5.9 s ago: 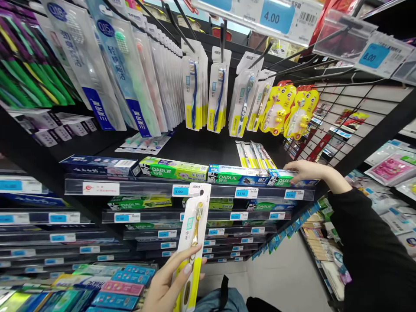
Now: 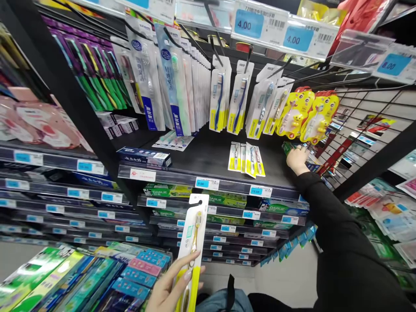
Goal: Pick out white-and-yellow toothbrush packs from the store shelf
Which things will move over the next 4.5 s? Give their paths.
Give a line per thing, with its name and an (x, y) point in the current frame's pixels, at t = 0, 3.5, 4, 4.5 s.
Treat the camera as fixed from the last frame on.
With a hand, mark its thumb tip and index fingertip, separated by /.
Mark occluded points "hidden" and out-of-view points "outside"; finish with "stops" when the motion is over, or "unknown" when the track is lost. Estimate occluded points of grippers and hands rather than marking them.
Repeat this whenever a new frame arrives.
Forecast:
white-and-yellow pack with gold toothbrush: (192, 251) hidden (207, 243) (197, 262)
dark blue toothpaste box: (144, 157) (304, 153) (288, 156) (269, 150)
right hand: (293, 153)/(293, 153) (294, 157)/(296, 154) (299, 161)/(298, 160) (261, 155)/(266, 152)

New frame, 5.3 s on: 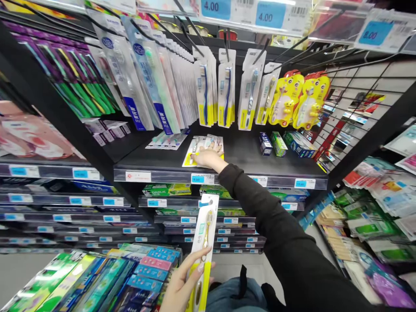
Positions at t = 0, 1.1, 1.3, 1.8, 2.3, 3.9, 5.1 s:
white-and-yellow pack with gold toothbrush: (203, 250) (208, 220) (241, 184) (240, 157) (232, 151) stops
white-and-yellow pack with light blue toothbrush: (251, 91) (251, 91) (251, 91) (251, 91) (251, 91) (247, 95) (255, 192)
left hand: (203, 261)/(209, 250) (208, 227)/(209, 214) (195, 200)/(196, 187) (211, 157)/(207, 149) (220, 158)/(213, 149) (212, 151)/(209, 146) unknown
right hand: (188, 153)/(201, 148) (225, 233)/(219, 239) (252, 194)/(247, 195) (252, 156)/(249, 150) (234, 153)/(239, 153) (242, 108)/(248, 110) (258, 195)/(254, 191)

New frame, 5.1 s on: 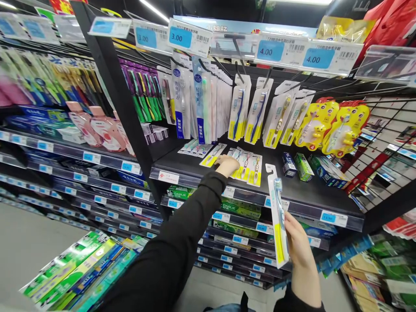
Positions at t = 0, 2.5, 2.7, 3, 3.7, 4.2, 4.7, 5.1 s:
white-and-yellow pack with light blue toothbrush: (278, 215) (243, 170) stops
white-and-yellow pack with gold toothbrush: (280, 116) (280, 116) (280, 116) (279, 116) (326, 130) (314, 187) (279, 172) (279, 176)
right hand: (281, 219)/(276, 213) (249, 173)/(248, 168) (268, 146)/(274, 145) (274, 128)/(281, 125) (320, 142)/(315, 139) (316, 190)/(310, 188) (284, 175)/(285, 175) (286, 172)/(289, 173)

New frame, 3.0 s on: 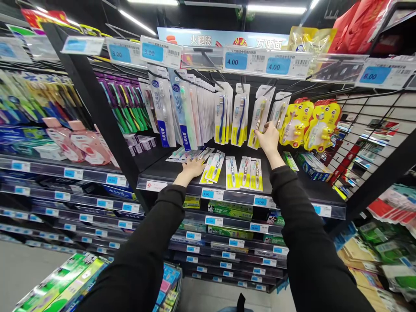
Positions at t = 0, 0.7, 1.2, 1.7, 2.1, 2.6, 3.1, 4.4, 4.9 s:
white-and-yellow pack with gold toothbrush: (259, 118) (291, 129) (293, 182) (266, 171) (266, 175) (266, 175) (266, 175) hidden hidden
white-and-yellow pack with gold toothbrush: hidden (260, 117) (260, 117) (260, 117) (260, 117) (259, 116) (269, 121) hidden hidden
right hand: (257, 130)/(263, 126) (291, 140)/(288, 138) (297, 185)/(293, 183) (271, 174)/(273, 173) (273, 170)/(276, 172) (257, 132)/(263, 129) (273, 136)/(273, 136) (273, 131)/(282, 128) (272, 131)/(275, 132)

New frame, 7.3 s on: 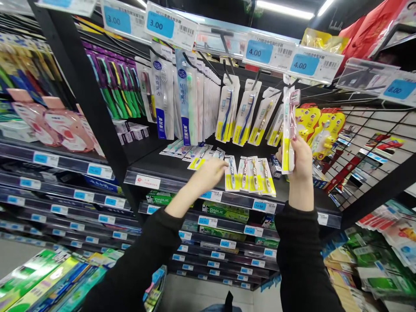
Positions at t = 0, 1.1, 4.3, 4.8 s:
white-and-yellow pack with light blue toothbrush: (231, 173) (222, 168) stops
white-and-yellow pack with pink toothbrush: hidden (254, 182) (243, 174) (243, 174)
left hand: (223, 169)/(227, 167) (244, 191)/(240, 187) (194, 167)/(189, 173) (194, 168)/(187, 173)

